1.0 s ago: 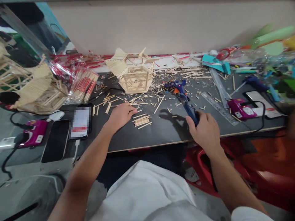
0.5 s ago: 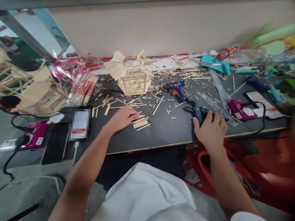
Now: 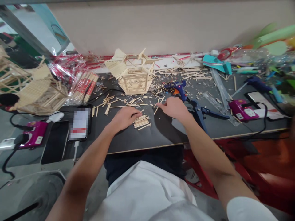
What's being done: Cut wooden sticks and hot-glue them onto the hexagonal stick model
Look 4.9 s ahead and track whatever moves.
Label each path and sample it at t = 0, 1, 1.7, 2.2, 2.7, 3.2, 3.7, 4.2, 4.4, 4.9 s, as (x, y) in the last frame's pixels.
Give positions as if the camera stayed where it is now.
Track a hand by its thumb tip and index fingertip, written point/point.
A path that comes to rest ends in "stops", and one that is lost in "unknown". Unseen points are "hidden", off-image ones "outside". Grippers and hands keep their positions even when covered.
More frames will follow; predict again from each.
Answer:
blue cutting pliers: (200, 113) (200, 113) (200, 113) (200, 113) (199, 114) (197, 115) (200, 126) (189, 120) (163, 117) (151, 116)
short wooden stick: (139, 112) (134, 107) (137, 108) (136, 112) (134, 112) (136, 116) (135, 116) (136, 118) (135, 120) (134, 120)
thin wooden stick: (159, 105) (134, 101) (137, 99) (135, 104) (134, 104) (137, 108) (136, 108) (138, 110) stops
left hand: (141, 114)/(140, 117) (135, 110)/(136, 111) (140, 109)/(140, 112) (141, 108)/(139, 110) (141, 109)/(139, 111) (143, 112)/(140, 114) (142, 113)/(140, 115) (144, 116)/(140, 117) (144, 118)/(140, 119) (144, 122)/(139, 121)
right hand: (158, 104)/(164, 109) (135, 107)/(135, 109) (134, 105)/(138, 106) (189, 120)/(197, 105) unknown

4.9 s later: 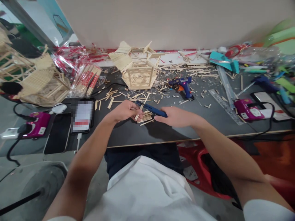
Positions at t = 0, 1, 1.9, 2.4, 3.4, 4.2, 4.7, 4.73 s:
blue cutting pliers: (155, 111) (155, 112) (173, 121) (170, 122) stops
clear plastic ruler: (226, 107) (226, 107) (226, 107) (223, 103) (202, 110) (203, 114) stops
short wooden stick: (138, 115) (137, 115) (141, 108) (142, 108) hidden (133, 95) stops
long wooden stick: hidden hidden hidden hidden (135, 101) (144, 89) stops
left hand: (147, 117)/(142, 116) (148, 117)/(143, 118) (142, 109)/(141, 111) (141, 108)/(141, 111) (119, 100)/(121, 103) (134, 97)/(134, 98) stops
right hand: (154, 117)/(161, 119) (153, 116)/(161, 120) (169, 126)/(179, 114) (215, 116)/(223, 114) (205, 125)/(200, 122) (138, 95)/(140, 96) (141, 107)/(140, 110) (142, 107)/(140, 110)

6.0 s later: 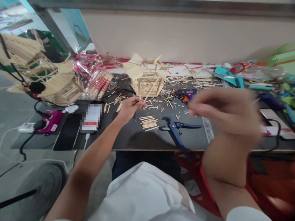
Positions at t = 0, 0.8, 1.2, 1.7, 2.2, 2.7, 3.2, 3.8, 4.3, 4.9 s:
blue cutting pliers: (175, 128) (175, 128) (175, 128) (175, 128) (175, 128) (176, 131) (177, 126) (169, 116) (160, 114) (159, 114)
short wooden stick: (140, 100) (144, 106) (144, 106) (144, 106) (145, 112) (144, 114) (144, 115) (144, 116) (145, 119) (144, 119)
long wooden stick: (149, 92) (146, 98) (145, 99) (146, 99) (150, 100) (149, 98) (148, 100) (149, 101) (153, 105) (154, 103)
left hand: (146, 102)/(143, 103) (145, 111)/(147, 112) (145, 111)/(143, 113) (144, 111)/(143, 114) (153, 111)/(149, 115) (153, 111)/(149, 113) (153, 111)/(148, 113) (154, 115)/(150, 116) (155, 121)/(151, 120) (155, 122)/(149, 121)
right hand: (183, 102)/(182, 100) (143, 105)/(144, 107) (144, 108)/(144, 110) (143, 108)/(145, 109) (152, 108)/(153, 109) (177, 142)/(178, 123) (183, 132)/(177, 124) (168, 121)/(171, 124) (160, 120)/(167, 123) (155, 116)/(166, 125)

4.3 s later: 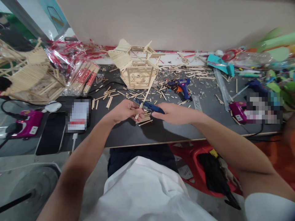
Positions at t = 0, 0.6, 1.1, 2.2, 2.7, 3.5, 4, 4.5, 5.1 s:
blue cutting pliers: (152, 107) (151, 107) (147, 105) (177, 114) (181, 116) (185, 118) stops
short wooden stick: (137, 114) (136, 114) (137, 114) (138, 105) (140, 107) (139, 104) (138, 96) (137, 97) (136, 100)
long wooden stick: (145, 98) (145, 96) (146, 96) (156, 88) (156, 88) (155, 87) (151, 88) (139, 95) (137, 98)
left hand: (148, 115)/(143, 114) (147, 117)/(142, 116) (148, 114)/(142, 114) (137, 106)/(137, 108) (141, 108)/(140, 111) (140, 105)/(139, 107) (137, 101)/(140, 99) (137, 102)/(139, 101) (139, 104)/(138, 106)
right hand: (153, 113)/(160, 116) (147, 110)/(159, 118) (149, 106)/(159, 116) (174, 118)/(183, 114) (178, 117)/(181, 108) (159, 91)/(159, 90) (154, 89)/(153, 89) (139, 97)/(138, 98) (136, 100)/(137, 101)

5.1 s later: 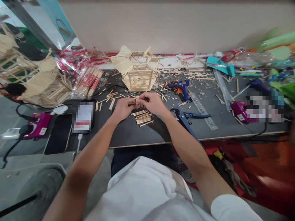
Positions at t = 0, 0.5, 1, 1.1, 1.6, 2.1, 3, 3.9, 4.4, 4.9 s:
blue cutting pliers: (184, 118) (184, 118) (184, 118) (184, 118) (182, 115) (155, 108) (150, 109) (149, 106) (150, 109) (157, 107)
short wooden stick: (137, 101) (137, 104) (137, 107) (137, 107) (137, 108) (137, 112) (136, 114) (138, 115) (139, 116) (135, 103)
long wooden stick: (137, 99) (137, 101) (137, 100) (137, 100) (138, 100) (139, 105) (139, 107) (141, 106) (142, 109) hidden
left hand: (139, 105)/(139, 107) (143, 106)/(140, 108) (143, 105)/(141, 106) (143, 105)/(141, 106) (144, 105)/(141, 107) (145, 112)/(141, 113) (147, 116)/(141, 118) (148, 115)/(143, 116) (149, 118)/(144, 119) (138, 107)/(137, 110)
right hand: (137, 101)/(138, 103) (136, 101)/(138, 102) (182, 122)/(182, 110) (185, 129)/(184, 112) (183, 120)/(181, 118) (155, 114)/(162, 116) (151, 115)/(157, 117) (149, 108)/(158, 116) (151, 111)/(160, 117) (158, 110)/(167, 116)

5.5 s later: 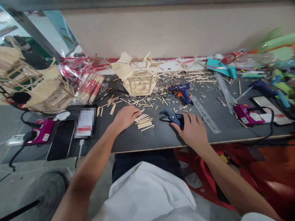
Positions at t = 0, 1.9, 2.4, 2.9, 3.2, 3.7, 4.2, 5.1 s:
blue cutting pliers: (174, 118) (183, 118) stops
wooden chopsticks in red-printed wrappers: hidden hidden hidden (71, 33) (147, 95) (170, 130) (158, 124) (157, 143)
right hand: (173, 122)/(182, 115) (176, 121)/(187, 111) (177, 121)/(187, 111) (177, 121)/(186, 111) (174, 123)/(173, 106) (166, 121)/(177, 134) (153, 120)/(161, 134) (157, 142)/(159, 144)

